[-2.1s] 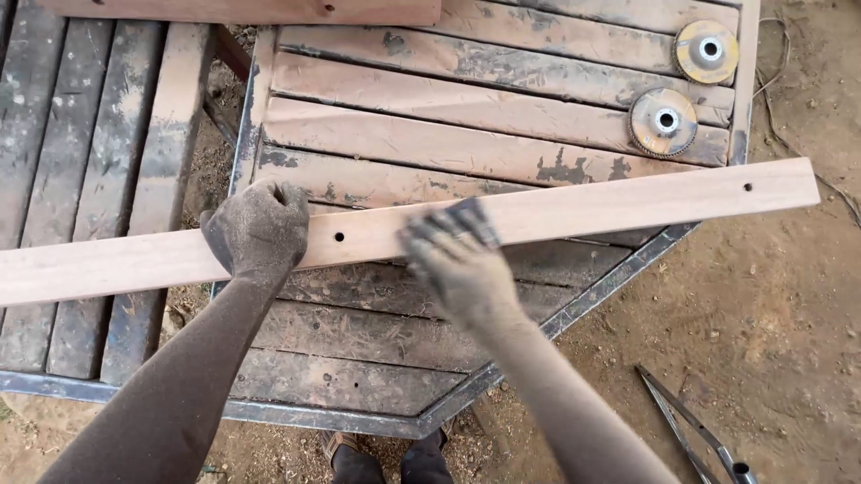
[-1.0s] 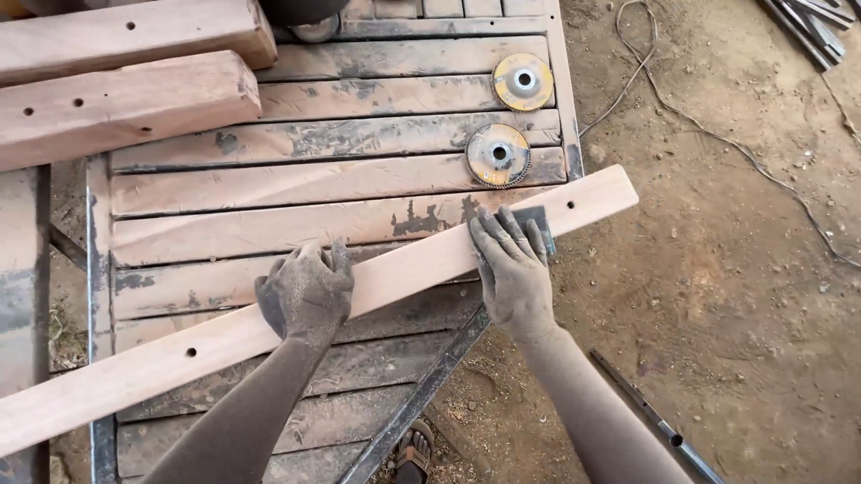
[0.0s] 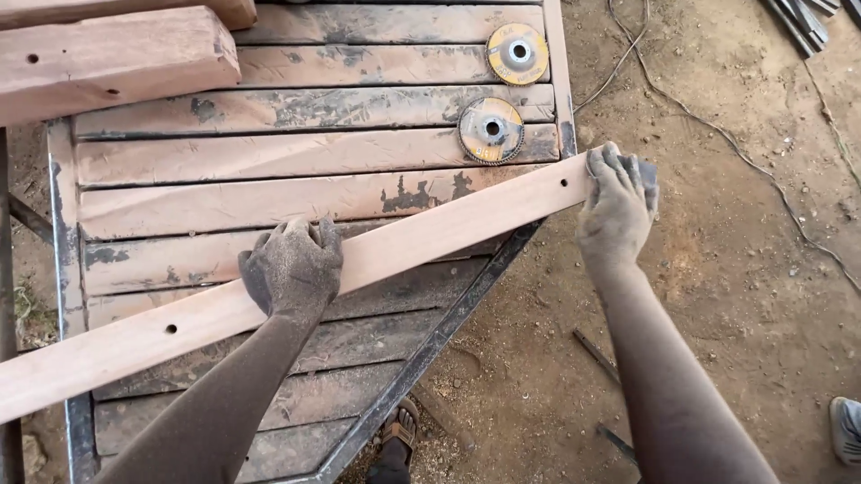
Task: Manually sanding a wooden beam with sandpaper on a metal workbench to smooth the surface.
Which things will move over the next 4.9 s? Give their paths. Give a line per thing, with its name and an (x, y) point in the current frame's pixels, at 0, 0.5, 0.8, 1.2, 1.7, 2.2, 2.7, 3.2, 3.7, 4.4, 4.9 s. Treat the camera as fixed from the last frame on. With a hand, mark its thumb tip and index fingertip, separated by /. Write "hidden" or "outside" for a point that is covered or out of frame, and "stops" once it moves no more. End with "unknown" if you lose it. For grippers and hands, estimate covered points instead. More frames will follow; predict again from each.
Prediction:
long pale wooden beam with drilled holes: (250, 301) (248, 305) (243, 302) (248, 302) (253, 306) (251, 308) (247, 309) (248, 311) (265, 298) (246, 306) (277, 302)
dark folded sandpaper: (636, 179) (638, 185) (559, 201) (632, 204) (563, 193) (567, 203) (469, 226) (393, 265) (396, 259) (154, 351) (304, 287)
left hand: (329, 224)/(318, 255) (323, 223)/(312, 256) (328, 225)/(317, 254) (330, 225)/(319, 255) (328, 225)/(317, 257) (328, 225)/(316, 257) (328, 225)/(317, 256) (315, 222)/(313, 249) (309, 223)/(306, 243) (64, 293)/(68, 324) (57, 299)/(65, 330)
right hand: (585, 191)/(580, 162) (588, 183)/(583, 162) (528, 220)/(519, 198) (595, 210)/(600, 186) (537, 219)/(528, 197) (548, 216)/(543, 187) (467, 263)/(442, 237) (373, 297)/(361, 270) (360, 289)/(356, 263) (142, 408)/(103, 389) (267, 323)/(258, 293)

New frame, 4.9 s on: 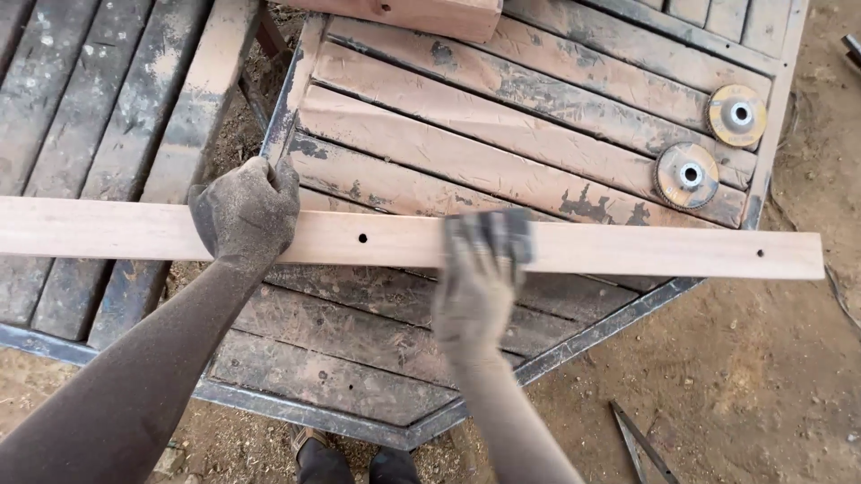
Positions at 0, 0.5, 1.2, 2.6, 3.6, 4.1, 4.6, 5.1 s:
long pale wooden beam with drilled holes: (444, 242) (444, 237) (442, 241) (443, 243) (443, 239) (447, 239) (448, 239) (425, 255)
dark folded sandpaper: (492, 237) (703, 280) (751, 252) (752, 252) (361, 255) (718, 262) (370, 255) (295, 254)
left hand: (277, 157)/(264, 189) (277, 156)/(270, 191) (271, 158)/(267, 189) (270, 165)/(269, 190) (273, 166)/(264, 189) (274, 160)/(270, 177) (276, 158)/(273, 173) (234, 173)/(235, 189)
right hand: (441, 257)/(447, 225) (645, 276)/(655, 250) (716, 254)/(726, 232) (715, 259)/(718, 233) (322, 288)/(327, 251) (695, 259)/(703, 240) (344, 297)/(334, 259) (241, 278)/(248, 234)

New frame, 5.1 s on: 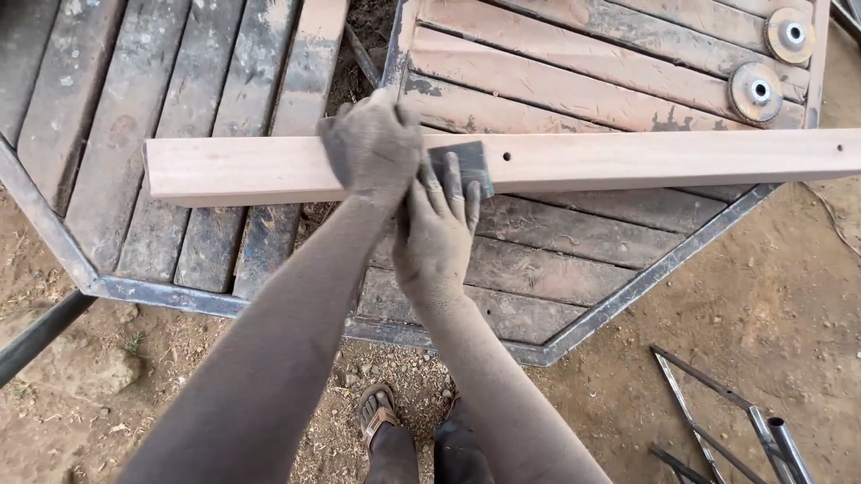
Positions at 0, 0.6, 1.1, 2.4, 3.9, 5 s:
long pale wooden beam with drilled holes: (579, 160) (569, 177) (575, 182) (536, 181) (512, 177) (489, 181)
dark folded sandpaper: (455, 171) (384, 151) (300, 150) (475, 205) (270, 260) (294, 229)
left hand: (385, 100)/(381, 119) (169, 101)/(175, 122) (163, 107)/(163, 125) (251, 285)/(183, 223) (250, 270)/(185, 232) (259, 268)/(200, 225)
right hand: (401, 200)/(407, 156) (340, 180)/(352, 141) (262, 185)/(253, 148) (438, 230)/(434, 196) (240, 299)/(238, 260) (261, 269)/(258, 229)

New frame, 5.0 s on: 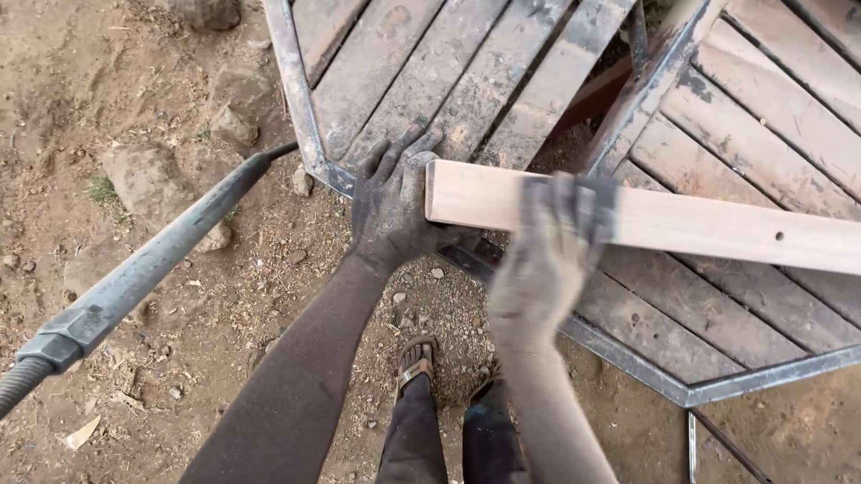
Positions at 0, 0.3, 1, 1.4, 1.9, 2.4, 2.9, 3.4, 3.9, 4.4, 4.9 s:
long pale wooden beam with drilled holes: (834, 246) (844, 257) (832, 262) (844, 273) outside outside outside (729, 261) (679, 264) (676, 263) (721, 289)
dark folded sandpaper: (572, 208) (498, 199) (611, 186) (622, 190) (656, 195) (648, 184) (644, 188) (523, 159) (527, 171) (542, 171) (615, 211)
left hand: (472, 221)/(445, 160) (444, 209)/(422, 171) (486, 239)/(448, 160) (488, 241)/(451, 160) (495, 242)/(453, 157) (421, 187)/(427, 182) (378, 149)/(391, 154) (380, 148)/(391, 156) (385, 142)/(399, 150) (387, 143)/(402, 154) (389, 136)/(403, 145)
right hand: (513, 232)/(531, 193) (460, 247)/(451, 210) (613, 168)/(614, 168) (611, 164)/(629, 163) (645, 192)/(635, 169) (621, 200)/(642, 153) (618, 201)/(636, 166) (494, 175)/(523, 144) (481, 177)/(520, 146) (493, 178)/(536, 151) (573, 210)/(604, 195)

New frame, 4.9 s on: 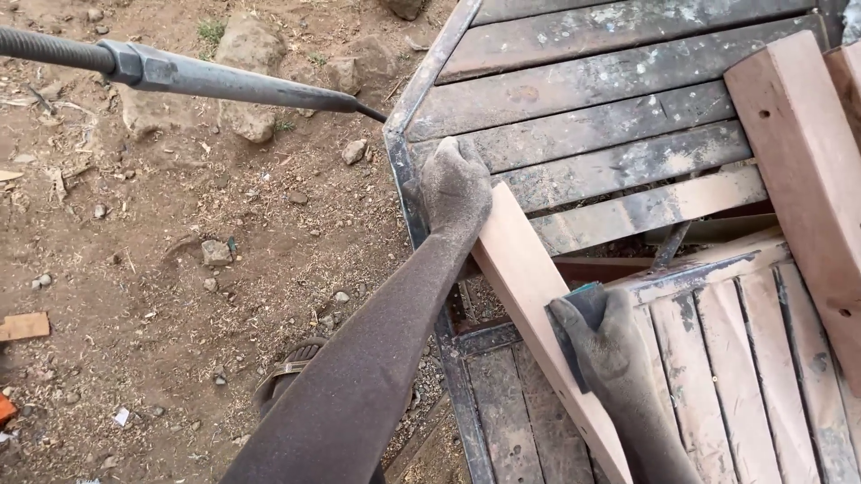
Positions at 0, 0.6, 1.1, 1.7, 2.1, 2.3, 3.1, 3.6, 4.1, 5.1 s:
long pale wooden beam with drilled holes: (608, 450) outside outside outside outside (636, 483) outside outside outside outside
dark folded sandpaper: (579, 320) (593, 364) (555, 309) (552, 286) (563, 333) (521, 242) (530, 266) (548, 292) outside (593, 351)
left hand: (465, 143)/(468, 159) (485, 135)/(493, 153) (465, 143)/(480, 159) (477, 147)/(489, 163) (474, 146)/(487, 162) (475, 145)/(489, 162) (464, 140)/(477, 159) (463, 140)/(475, 155) (448, 128)/(455, 145) (502, 147)/(475, 169)
right hand: (551, 294)/(578, 305) (564, 343)/(611, 343) (523, 291)/(573, 289) (516, 271)/(574, 273) (533, 311)/(592, 313) (494, 238)/(542, 237) (504, 261)/(554, 254) (519, 289)/(561, 275) outside (592, 350)/(608, 333)

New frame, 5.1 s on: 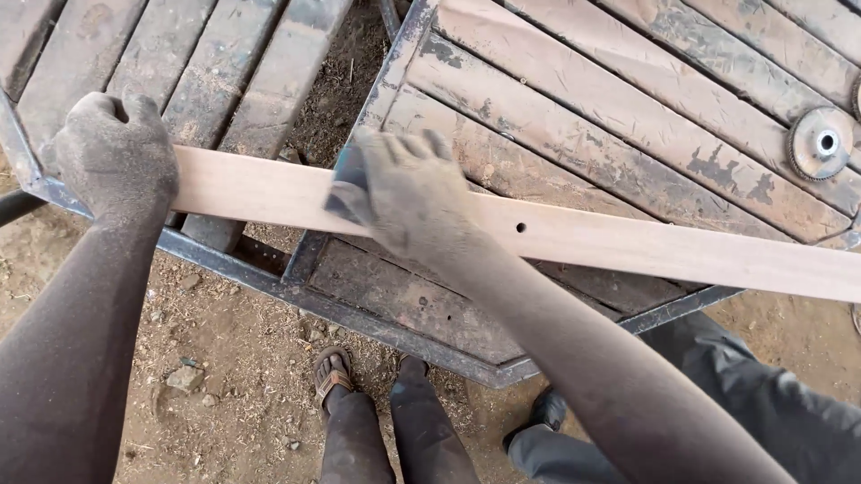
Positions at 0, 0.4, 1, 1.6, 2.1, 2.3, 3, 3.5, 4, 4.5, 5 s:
long pale wooden beam with drilled holes: (599, 242) (603, 245) (611, 248) (547, 238) (585, 242) (588, 241) (583, 238) (576, 240) (549, 238) (466, 239) (464, 235)
dark folded sandpaper: (352, 181) (632, 198) (514, 181) (307, 149) (486, 208) (515, 209) (260, 137) (416, 195) (408, 192) (391, 225) (522, 254)
left hand: (131, 94)/(141, 137) (133, 96)/(144, 139) (128, 93)/(142, 143) (95, 83)/(140, 128) (102, 86)/(131, 127) (109, 95)/(133, 127) (122, 90)/(129, 118) (127, 98)/(129, 116) (149, 92)/(146, 117) (175, 228)/(130, 133) (180, 226)/(118, 157)
right hand: (336, 185)/(359, 152) (612, 202)/(632, 195) (491, 190)/(518, 184) (283, 150)/(323, 145) (463, 221)/(491, 196) (480, 217)/(499, 201) (260, 152)/(259, 132) (377, 209)/(390, 177) (376, 185)/(385, 172) (350, 205)/(383, 183) (470, 242)/(486, 215)

